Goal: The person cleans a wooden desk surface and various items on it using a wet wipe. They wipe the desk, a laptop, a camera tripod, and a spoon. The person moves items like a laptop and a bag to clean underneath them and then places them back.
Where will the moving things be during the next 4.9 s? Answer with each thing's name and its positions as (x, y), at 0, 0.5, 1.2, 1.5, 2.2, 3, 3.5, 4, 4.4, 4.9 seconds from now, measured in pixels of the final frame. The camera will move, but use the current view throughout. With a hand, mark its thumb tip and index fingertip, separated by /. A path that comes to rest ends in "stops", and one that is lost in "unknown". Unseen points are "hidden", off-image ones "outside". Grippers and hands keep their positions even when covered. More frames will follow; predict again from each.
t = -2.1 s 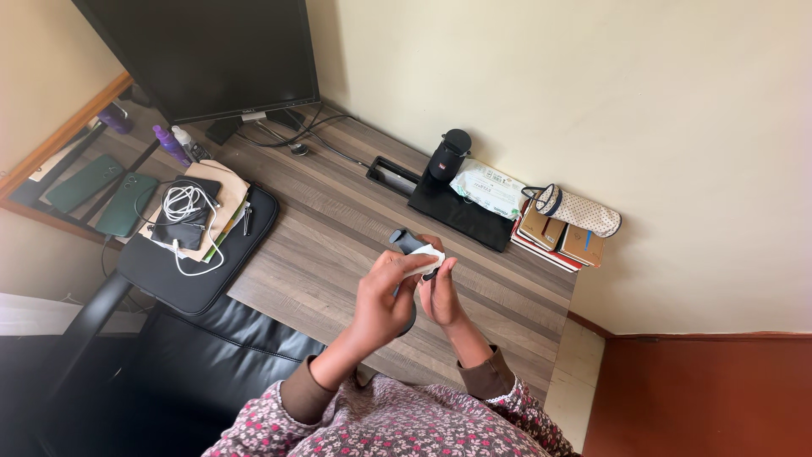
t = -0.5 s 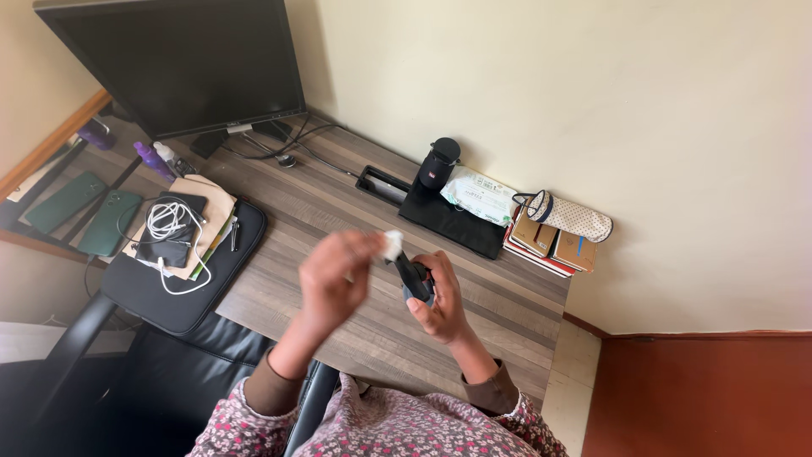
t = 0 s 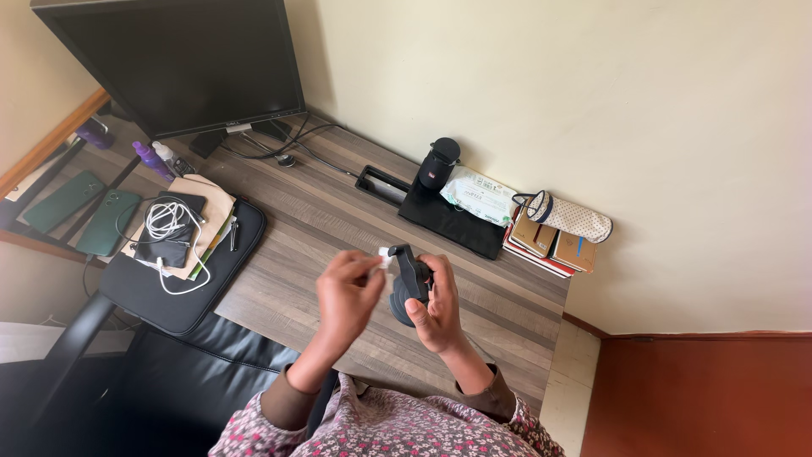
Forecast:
black phone stand with round base: (410, 282) (423, 296) (429, 295) (446, 293) (446, 309) (455, 287) (454, 280) (444, 295) (424, 265) (440, 291)
white wet wipe: (384, 256) (393, 266) (455, 292) (433, 293) (445, 297) (442, 284) (439, 283) (432, 300) (414, 271) (429, 302)
left hand: (380, 267)/(381, 255) (377, 268)/(392, 257) (436, 308)/(446, 296) (415, 307)/(424, 292) (435, 302)/(446, 293) (444, 295)/(441, 282) (441, 297)/(438, 281) (436, 310)/(431, 287) (426, 277)/(414, 271) (436, 308)/(445, 303)
right hand: (412, 302)/(413, 263) (457, 282)/(430, 269) (487, 261)/(446, 282) (493, 261)/(454, 291) (479, 273)/(423, 250) (510, 255)/(467, 284) (515, 241)/(480, 277) (496, 241)/(472, 284) (521, 276)/(455, 245) (463, 254)/(445, 256)

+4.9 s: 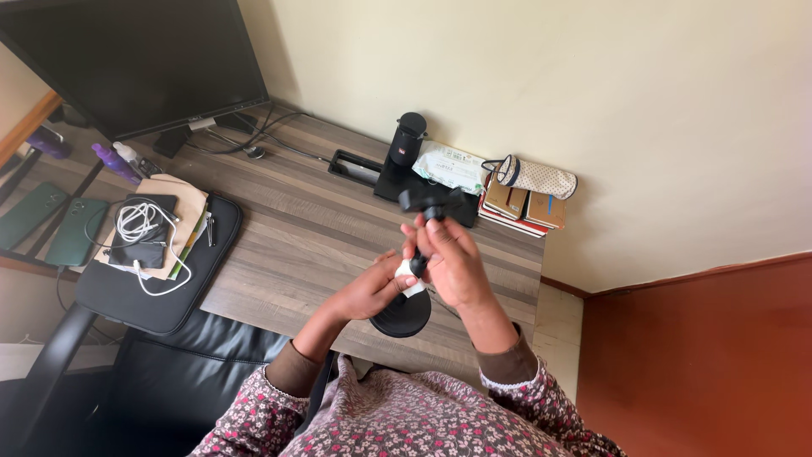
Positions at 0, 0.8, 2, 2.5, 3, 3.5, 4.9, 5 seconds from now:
black phone stand with round base: (417, 264) (425, 256) (438, 260) (423, 266) (428, 258) (423, 261) (423, 273) (424, 273)
white wet wipe: (409, 277) (415, 271) (386, 253) (394, 266) (403, 278) (401, 258) (409, 304) (405, 305)
left hand: (415, 281)/(425, 276) (419, 278)/(418, 269) (385, 256)/(386, 227) (402, 269)/(411, 268) (391, 296)/(404, 276) (384, 269)/(400, 255) (404, 331)/(413, 317) (388, 321)/(405, 309)
right hand: (436, 224)/(418, 228) (431, 230)/(428, 246) (469, 226)/(454, 247) (452, 264)/(429, 264) (446, 258)/(428, 256) (438, 264)/(424, 266) (474, 221)/(453, 256) (477, 223)/(455, 257)

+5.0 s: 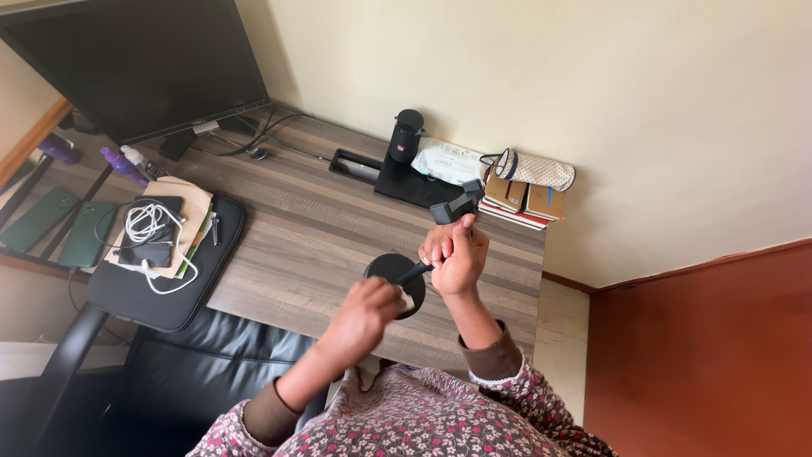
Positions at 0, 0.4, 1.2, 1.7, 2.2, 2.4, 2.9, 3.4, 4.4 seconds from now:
black phone stand with round base: (421, 267) (413, 278) (417, 266) (431, 245) (442, 244) (442, 245) (442, 253) (444, 251) (424, 230)
white wet wipe: (405, 300) (397, 277) (391, 284) (403, 323) (382, 294) (391, 278) (379, 264) (389, 267) (368, 293)
left hand: (387, 316)/(404, 304) (384, 287)/(397, 287) (378, 299)/(393, 286) (382, 337)/(394, 333) (377, 316)/(398, 292) (378, 297)/(395, 277) (373, 284)/(382, 260) (381, 290)/(393, 271) (362, 293)/(371, 284)
right hand: (472, 216)/(452, 251) (438, 261)/(428, 283) (442, 224)/(435, 255) (490, 194)/(465, 228) (510, 196)/(485, 224) (499, 205)/(480, 229) (485, 220)/(472, 238) (488, 221)/(474, 238) (488, 184)/(454, 204)

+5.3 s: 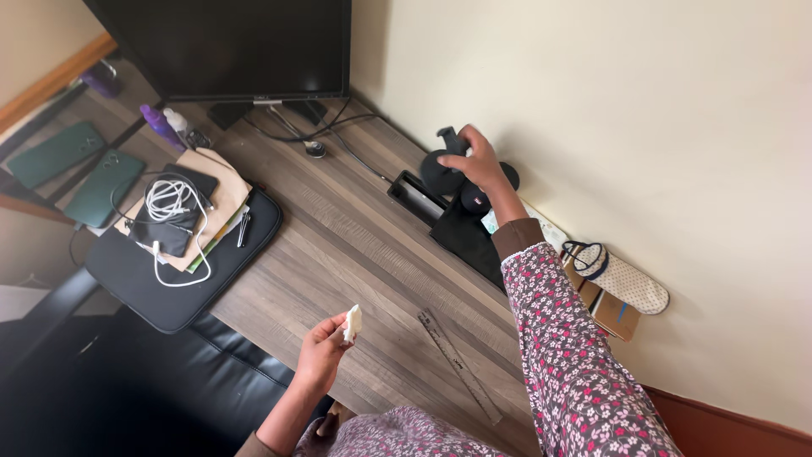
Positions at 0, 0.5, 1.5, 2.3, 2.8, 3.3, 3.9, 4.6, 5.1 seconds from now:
white wet wipe: (353, 322) (360, 313) (404, 340) (375, 275) (396, 298) (404, 308) (366, 310) hidden hidden
black laptop sleeve piled with envelopes and cables: (184, 241) (184, 241) (180, 240) (258, 264) (328, 241) (339, 244) (339, 244) (338, 251) (339, 242)
metal spoon: (298, 133) (298, 133) (298, 133) (298, 133) (298, 133) (296, 119) (326, 274) (421, 307) (402, 281)
left hand: (346, 323)/(356, 316) (356, 314)/(365, 306) (149, 296)/(105, 317) (206, 308)/(188, 283) (262, 179)/(254, 171) (318, 136)/(318, 135) (322, 276)/(321, 271) (277, 250)/(248, 237) (274, 232)/(266, 220)
right hand: (443, 161)/(459, 147) (470, 153)/(466, 120) (402, 314)/(399, 321) (360, 273)/(366, 268) (375, 297)/(387, 306) (384, 303)/(391, 311) (342, 308)/(359, 279) (414, 311)/(406, 304) (396, 285)/(386, 276)

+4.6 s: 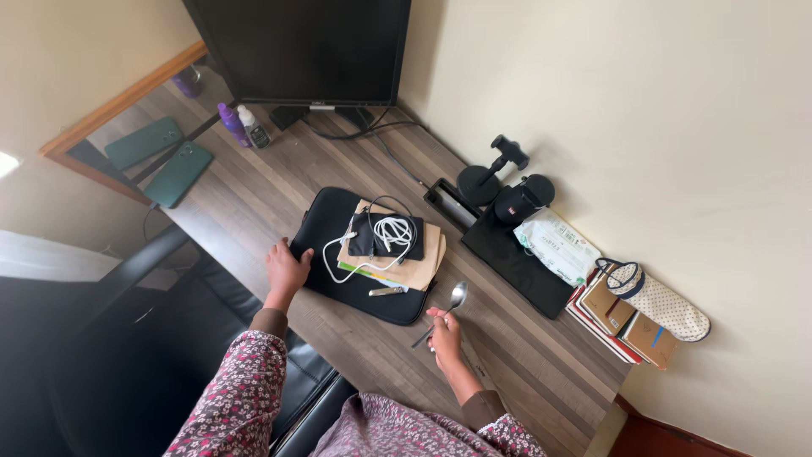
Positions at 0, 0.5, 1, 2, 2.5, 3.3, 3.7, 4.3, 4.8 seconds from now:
black laptop sleeve piled with envelopes and cables: (365, 255) (366, 246) (372, 198) (396, 233) (409, 208) (546, 373) (557, 383) stops
metal spoon: (443, 314) (425, 288) (436, 236) (455, 290) (465, 268) (594, 456) outside outside outside
clear plastic ruler: (480, 369) (480, 369) (480, 369) (480, 369) (480, 369) (480, 369) (480, 369) (463, 374) (538, 411)
left hand: (309, 251)/(284, 238) (307, 235)/(300, 223) (316, 191)/(308, 182) (342, 215)/(336, 206) (354, 190)/(348, 181) (502, 338)/(502, 326) (509, 348)/(510, 332) (443, 360)/(451, 357) (521, 397)/(539, 403)
right hand: (436, 317)/(429, 310) (419, 291)/(411, 281) (433, 231)/(422, 223) (452, 282)/(442, 273) (464, 257)/(455, 252) (592, 451)/(585, 435) outside/(605, 443) outside outside

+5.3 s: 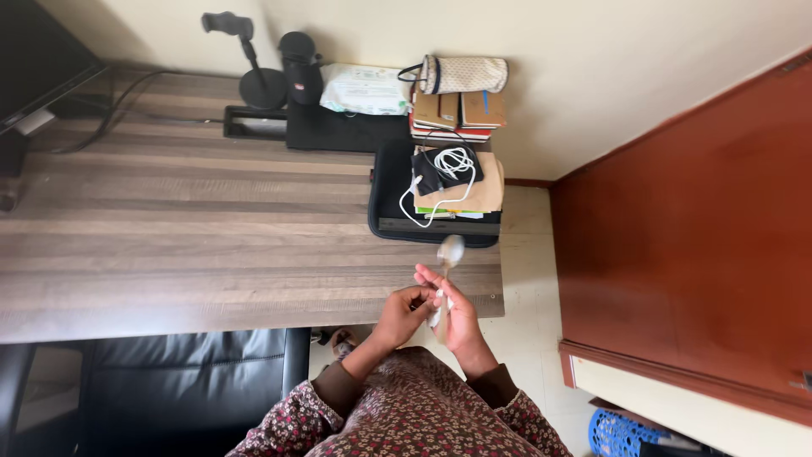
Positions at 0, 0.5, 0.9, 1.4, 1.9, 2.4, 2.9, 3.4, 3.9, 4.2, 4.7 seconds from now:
white wet wipe: (435, 308) (362, 305) (360, 281) (353, 265) (312, 238) (313, 233) (324, 237) (315, 210) (315, 229) (344, 275) (345, 272)
metal spoon: (444, 282) (432, 268) (387, 261) (385, 231) (346, 219) (357, 205) (368, 178) (372, 170) (380, 201) (402, 247) (440, 252)
left hand: (435, 300)/(437, 299) (357, 285)/(359, 285) (341, 272)/(340, 277) (307, 266)/(292, 268) (334, 252)/(310, 252) (282, 245)/(286, 247) (298, 238)/(290, 236) (269, 254)/(271, 254) (270, 262)/(269, 260) (327, 321)/(323, 303) (377, 304)/(390, 278)
right hand: (448, 281)/(426, 271) (429, 270)/(417, 269) (369, 279)/(368, 269) (365, 244)/(374, 248) (333, 240)/(333, 242) (339, 214)/(344, 217) (345, 185)/(354, 191) (357, 187)/(365, 177) (364, 215)/(372, 209) (386, 256)/(398, 255) (423, 258)/(435, 264)

